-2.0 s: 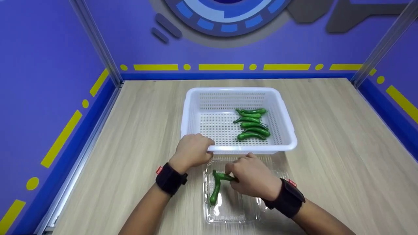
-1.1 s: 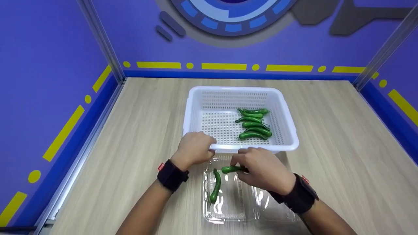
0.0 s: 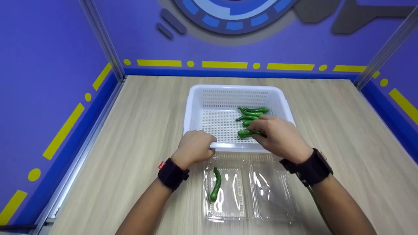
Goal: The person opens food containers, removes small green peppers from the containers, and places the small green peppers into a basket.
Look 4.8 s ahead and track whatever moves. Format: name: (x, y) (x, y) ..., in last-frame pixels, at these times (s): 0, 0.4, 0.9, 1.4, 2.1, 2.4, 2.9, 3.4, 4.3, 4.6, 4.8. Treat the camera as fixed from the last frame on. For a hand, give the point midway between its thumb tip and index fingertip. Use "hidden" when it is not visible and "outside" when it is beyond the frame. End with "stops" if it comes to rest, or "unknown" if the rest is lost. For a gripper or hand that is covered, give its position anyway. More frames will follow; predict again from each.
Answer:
small green pepper: (251, 133) (254, 127) (254, 128) (253, 133) (253, 136) (254, 137) (255, 138) (258, 138) stops
right hand: (251, 137) (259, 131) (263, 131) (264, 133) (262, 134) (262, 135) (262, 137) (259, 127) (247, 126) (242, 138) (240, 150)

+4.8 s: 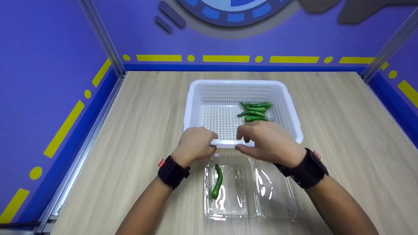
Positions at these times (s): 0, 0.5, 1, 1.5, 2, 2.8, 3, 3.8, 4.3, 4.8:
small green pepper: (219, 181) (219, 181) (219, 181) (219, 181) (224, 185) (231, 186) (231, 186) (232, 186) (236, 172) (239, 163)
right hand: (241, 147) (233, 170) (230, 177) (230, 181) (231, 185) (236, 187) (238, 187) (233, 189) (237, 178) (237, 169)

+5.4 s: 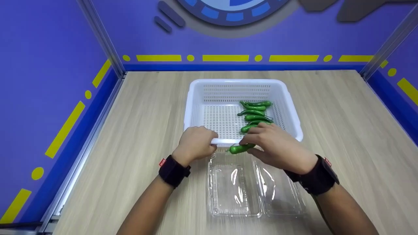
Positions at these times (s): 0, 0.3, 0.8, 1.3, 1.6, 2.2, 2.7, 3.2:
small green pepper: (246, 147) (251, 134) (258, 120) (259, 125) (260, 129) (257, 129) (258, 129) (256, 132)
right hand: (246, 152) (252, 140) (260, 126) (265, 128) (270, 130) (264, 129) stops

